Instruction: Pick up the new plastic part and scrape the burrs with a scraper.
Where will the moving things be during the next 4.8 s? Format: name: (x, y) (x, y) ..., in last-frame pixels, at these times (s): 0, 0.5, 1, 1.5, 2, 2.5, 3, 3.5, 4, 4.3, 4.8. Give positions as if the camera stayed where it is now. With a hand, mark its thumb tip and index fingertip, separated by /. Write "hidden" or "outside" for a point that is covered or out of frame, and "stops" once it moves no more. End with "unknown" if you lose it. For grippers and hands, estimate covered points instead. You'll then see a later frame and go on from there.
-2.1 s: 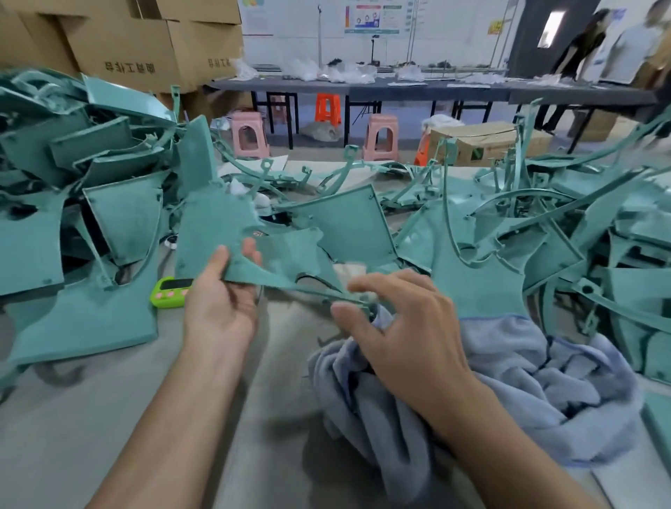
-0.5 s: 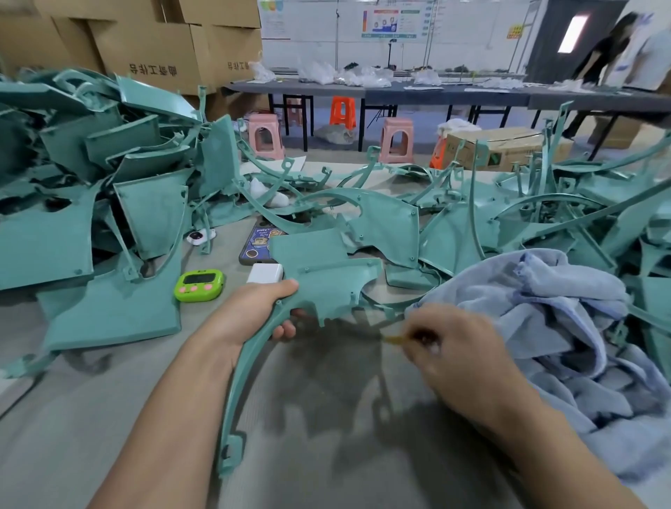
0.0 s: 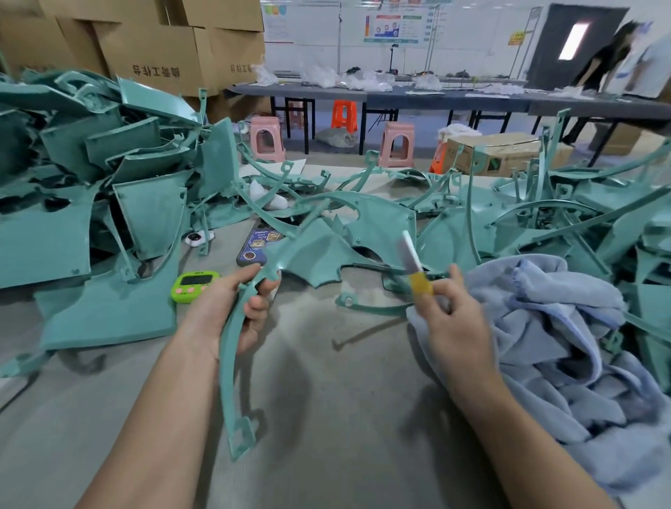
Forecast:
teal plastic part with long curved arm: (307, 255) (331, 298) (332, 294) (332, 294) (333, 298) (328, 303) (321, 311) (325, 310) (331, 293) (317, 230) (375, 288)
yellow-handled scraper blade: (417, 277) (407, 295) (422, 297) (421, 315) (407, 318) (406, 308) (417, 298) (419, 296) (437, 289) (431, 292) (453, 281)
left hand: (264, 268)/(278, 276) (301, 294)/(307, 315) (300, 294)/(305, 312) (301, 295)/(310, 310) (303, 295)/(310, 313) (285, 306)/(298, 310) (286, 312)/(303, 316) (291, 314)/(308, 316) (292, 282)/(308, 283) (254, 226)/(246, 191) (359, 310)/(347, 311)
right hand: (409, 291)/(410, 305) (412, 309)/(408, 317) (419, 313)/(417, 331) (417, 332)/(402, 327) (405, 328)/(404, 340) (416, 319)/(400, 325) (425, 311)/(412, 323) (431, 309)/(419, 319) (447, 305)/(431, 314) (436, 308)/(422, 318) (448, 298)/(436, 299)

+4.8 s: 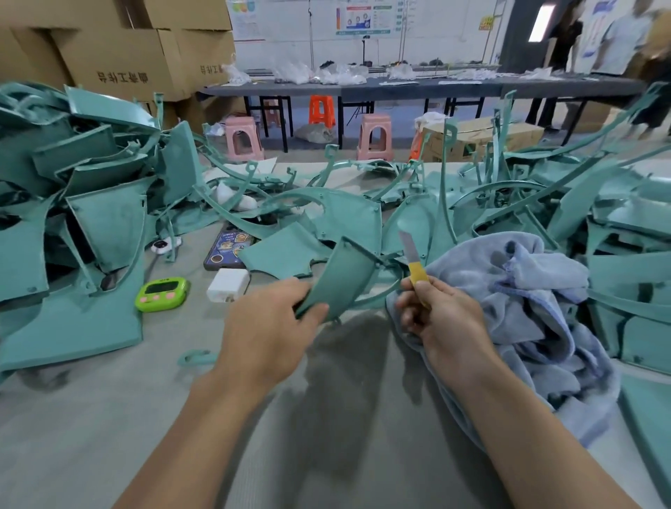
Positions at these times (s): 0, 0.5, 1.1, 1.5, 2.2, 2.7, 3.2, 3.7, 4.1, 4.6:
teal plastic part with long curved arm: (338, 281) (329, 277) (317, 278) (328, 278) stops
yellow-handled scraper blade: (416, 268) (410, 264) (355, 256) (392, 292) (389, 286) (400, 293) (400, 283) (407, 278) (410, 289) (395, 278)
left hand: (323, 304)/(312, 306) (303, 286)/(293, 297) (305, 289)/(292, 305) (305, 284)/(291, 303) (305, 284)/(292, 301) (303, 283)/(288, 303) stops
right hand: (414, 285)/(401, 287) (414, 282)/(397, 287) (360, 275)/(342, 283) (392, 309)/(376, 323) (393, 303)/(374, 312) (402, 302)/(382, 315) (405, 297)/(393, 310) (410, 290)/(397, 299) (409, 290)/(398, 302) (403, 291)/(389, 306)

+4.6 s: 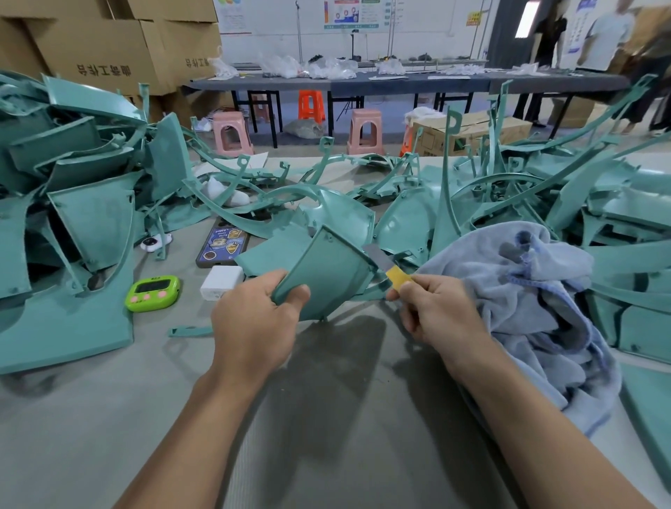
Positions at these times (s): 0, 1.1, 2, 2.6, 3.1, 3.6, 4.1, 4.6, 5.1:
teal plastic part with long curved arm: (325, 273) (342, 279) (348, 288) (371, 306) (362, 307) (371, 305) (372, 310) (368, 304) (364, 312)
yellow-handled scraper blade: (393, 273) (403, 276) (414, 255) (414, 252) (378, 280) (422, 264) (400, 264) (392, 261) (380, 277)
left hand: (300, 283)/(281, 300) (316, 294)/(305, 297) (306, 272)/(312, 261) (295, 287)/(284, 287) (293, 287)/(285, 281) (299, 290)/(283, 279) (294, 291)/(286, 284) (296, 285)/(288, 279) (293, 288)/(285, 284)
right hand: (401, 286)/(388, 301) (405, 294)/(394, 313) (406, 277)/(399, 295) (405, 269)/(391, 286) (389, 286)/(410, 318) (425, 268)/(449, 308) (408, 279)/(412, 308) (403, 279)/(404, 308) (390, 290)/(395, 319)

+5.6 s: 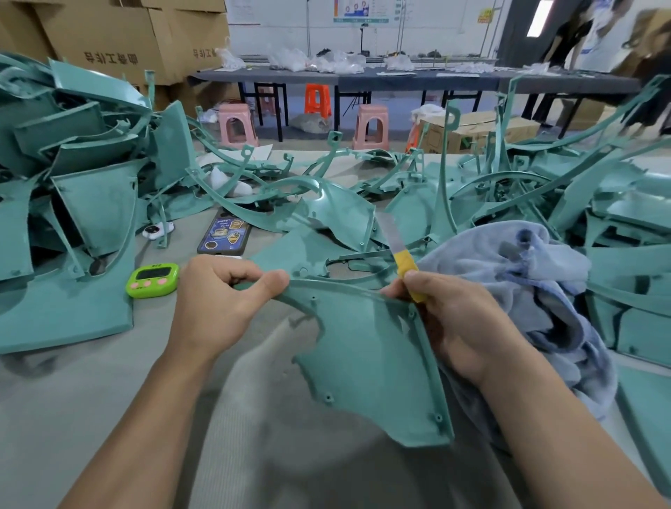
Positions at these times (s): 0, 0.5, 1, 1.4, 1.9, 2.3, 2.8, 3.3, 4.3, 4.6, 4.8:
teal plastic part with long curved arm: (369, 357) (346, 284) (289, 342) (266, 348) (247, 347) (241, 348) (266, 334) (308, 292) (329, 281) stops
yellow-handled scraper blade: (403, 257) (423, 246) (371, 285) (375, 288) (401, 274) (395, 271) (383, 269) (373, 263) (414, 262) (398, 266) (432, 253)
left hand: (284, 271)/(274, 294) (255, 244)/(277, 278) (279, 272)/(284, 294) (269, 284)/(261, 305) (255, 279)/(249, 298) (256, 282)/(247, 303) (242, 249)/(252, 274) (298, 251)/(246, 202) (294, 297)/(316, 279) stops
right hand: (398, 280)/(388, 300) (406, 267)/(388, 268) (368, 308)/(361, 327) (378, 299)/(378, 320) (401, 289)/(400, 317) (396, 288)/(396, 312) (381, 289)/(370, 311) (364, 283)/(350, 300) (419, 269)/(423, 306) (404, 273)/(412, 307) (434, 264)/(444, 303)

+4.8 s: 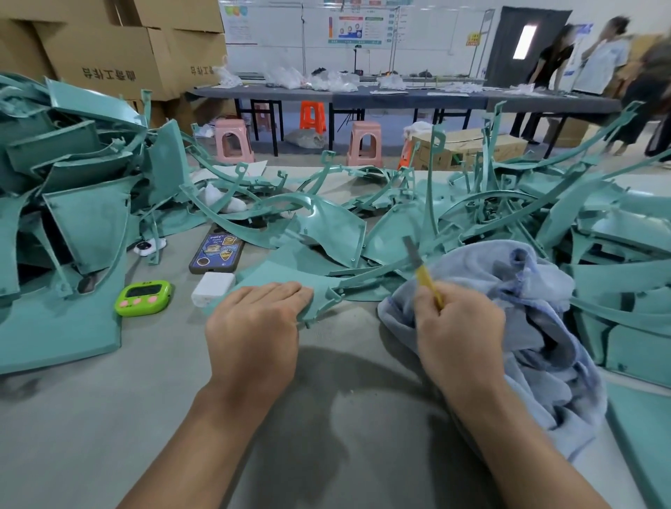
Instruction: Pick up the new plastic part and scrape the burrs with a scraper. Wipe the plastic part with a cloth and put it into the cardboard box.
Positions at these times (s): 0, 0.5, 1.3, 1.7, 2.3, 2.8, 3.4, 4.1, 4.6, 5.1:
teal plastic part with long curved arm: (320, 300) (319, 300) (306, 304) (302, 302) (301, 300) (259, 259) (213, 252) (320, 283) (306, 261) (295, 262)
yellow-handled scraper blade: (421, 273) (384, 283) (362, 310) (360, 305) (353, 300) (368, 350) (367, 341) (356, 346) stops
left hand: (282, 319)/(305, 300) (279, 325)/(304, 297) (269, 324)/(299, 291) (268, 321)/(295, 292) (267, 323)/(291, 296) (254, 267)/(249, 284) (200, 257)/(201, 276) (274, 297)/(317, 277) (314, 296)/(313, 261) (305, 309)/(304, 261)
right hand: (424, 284)/(434, 323) (388, 296)/(400, 329) (370, 323)/(383, 342) (369, 317)/(376, 341) (359, 317)/(371, 339) (367, 351)/(369, 363) (376, 318)/(382, 333) (374, 305)/(363, 329) (364, 314)/(363, 319) (463, 274)/(460, 255)

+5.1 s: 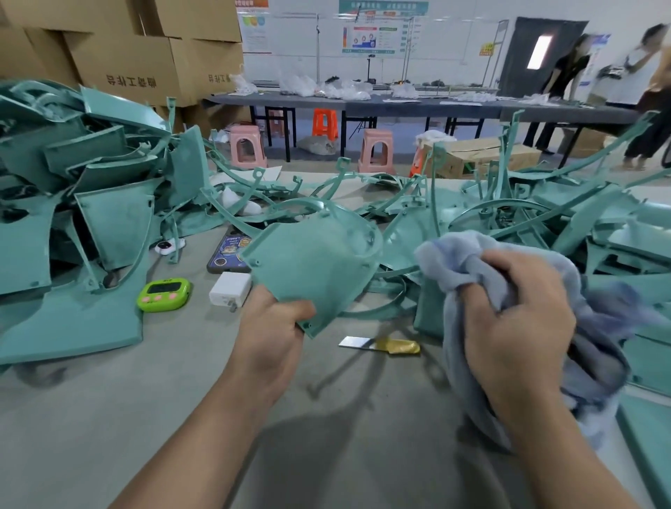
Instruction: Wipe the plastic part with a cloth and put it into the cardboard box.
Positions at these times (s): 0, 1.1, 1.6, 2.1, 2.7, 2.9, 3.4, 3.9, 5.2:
teal plastic part with long curved arm: (309, 262) (299, 273) (377, 298) (345, 272) (326, 271) (305, 286) (304, 315) (328, 289) (347, 328)
blue-grey cloth: (529, 325) (456, 347) (476, 363) (444, 355) (466, 369) (458, 367) (463, 366) (466, 363) (501, 365)
left hand: (317, 308)/(317, 262) (288, 264)/(300, 266) (372, 302)/(369, 266) (344, 287)/(324, 245) (343, 285)/(356, 312) (260, 258)/(312, 282) (301, 270)/(345, 286) (291, 269)/(333, 294) (340, 304)/(340, 301)
right hand: (473, 277)/(470, 259) (382, 284)/(374, 288) (371, 284)/(373, 295) (366, 319)/(356, 314) (364, 314)/(360, 329) (340, 334)/(323, 323) (341, 334)/(337, 306) (339, 336)/(315, 301) (450, 300)/(460, 222)

